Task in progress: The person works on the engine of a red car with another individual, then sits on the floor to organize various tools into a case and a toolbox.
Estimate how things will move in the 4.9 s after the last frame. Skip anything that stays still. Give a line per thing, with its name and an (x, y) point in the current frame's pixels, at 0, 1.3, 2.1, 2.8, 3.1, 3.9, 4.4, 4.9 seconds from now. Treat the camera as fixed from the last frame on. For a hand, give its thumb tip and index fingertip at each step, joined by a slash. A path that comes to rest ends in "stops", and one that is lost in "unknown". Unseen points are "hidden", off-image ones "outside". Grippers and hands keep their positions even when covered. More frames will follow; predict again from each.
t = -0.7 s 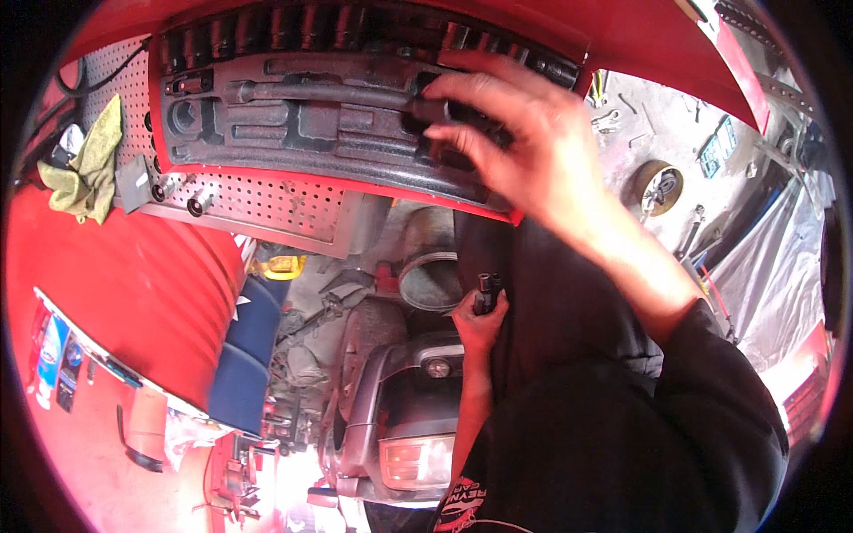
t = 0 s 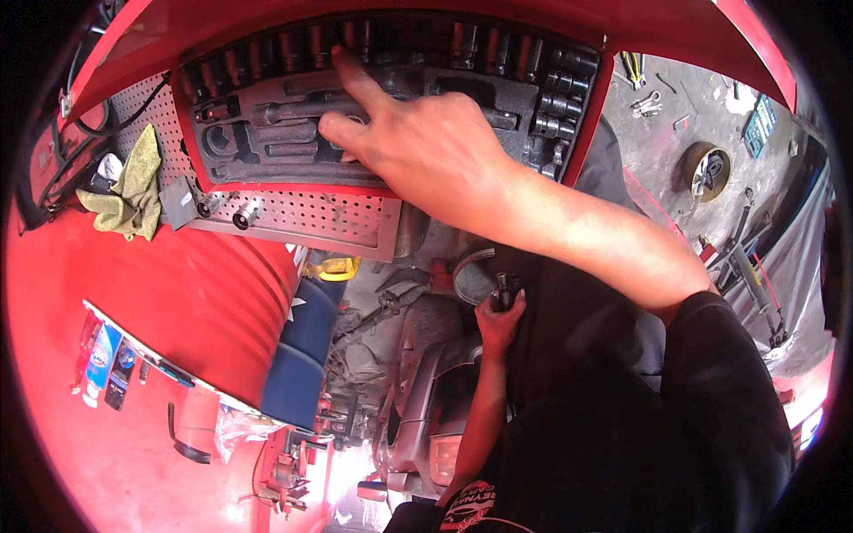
black socket extension bars: (504, 293) (490, 288) (486, 284) (486, 287) (469, 295) (385, 503) outside outside
black swivel socket adapter: hidden hidden hidden hidden hidden (386, 518) outside hidden
black impact socket: hidden (366, 133) hidden hidden (462, 100) outside outside hidden
left hand: (521, 291)/(514, 299) (508, 284)/(506, 294) (503, 281)/(503, 285) (504, 282)/(504, 289) (484, 293)/(482, 298) (385, 509)/(403, 483) outside outside
right hand: (379, 143)/(357, 128) (371, 153)/(362, 119) (407, 27)/(411, 15) (390, 20)/(393, 1) (479, 23)/(420, 55) outside outside unknown

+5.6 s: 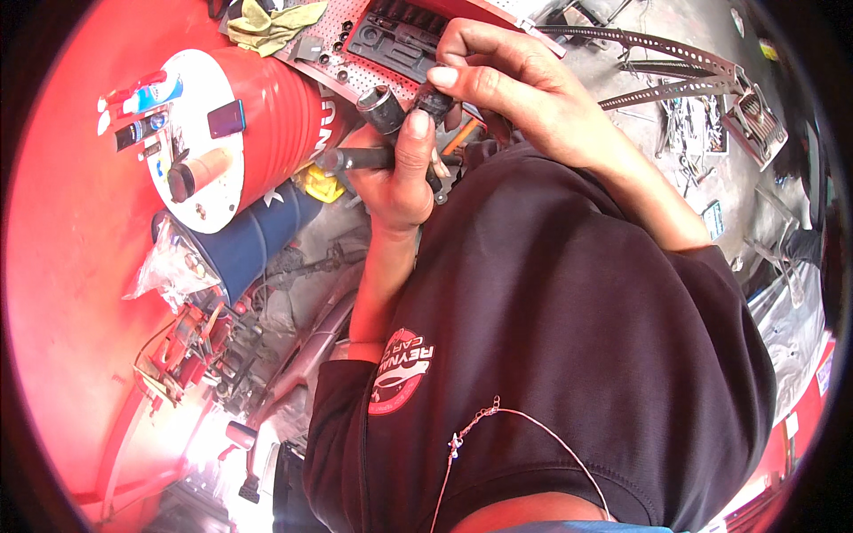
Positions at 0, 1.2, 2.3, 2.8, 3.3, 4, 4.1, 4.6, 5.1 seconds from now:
black socket extension bars: (386, 144) (442, 151) (408, 172) (427, 141) (456, 90) (477, 82) (476, 82) (447, 111) (405, 141)
black swivel socket adapter: (433, 101) (458, 142) (421, 158) (474, 126) (465, 88) (486, 85) (485, 87) (474, 104) (461, 127)
black impact socket: (497, 123) hidden (490, 107) (507, 137) (546, 137) (567, 134) (570, 135) (564, 135) (537, 142)
left hand: (406, 118)/(438, 113) (471, 151)/(467, 162) (435, 166)/(436, 175) (460, 126)/(457, 118) (485, 94)/(477, 99) (503, 92)/(488, 100) (502, 91)/(490, 97) (470, 103)/(464, 102) (450, 137)/(435, 130)
right hand: (438, 78)/(463, 99) (494, 160)/(486, 146) (485, 119)/(492, 103) (484, 145)/(488, 118) (544, 146)/(551, 137) (569, 145)/(576, 138) (570, 144)/(577, 136) (561, 146)/(571, 135) (537, 153)/(547, 137)

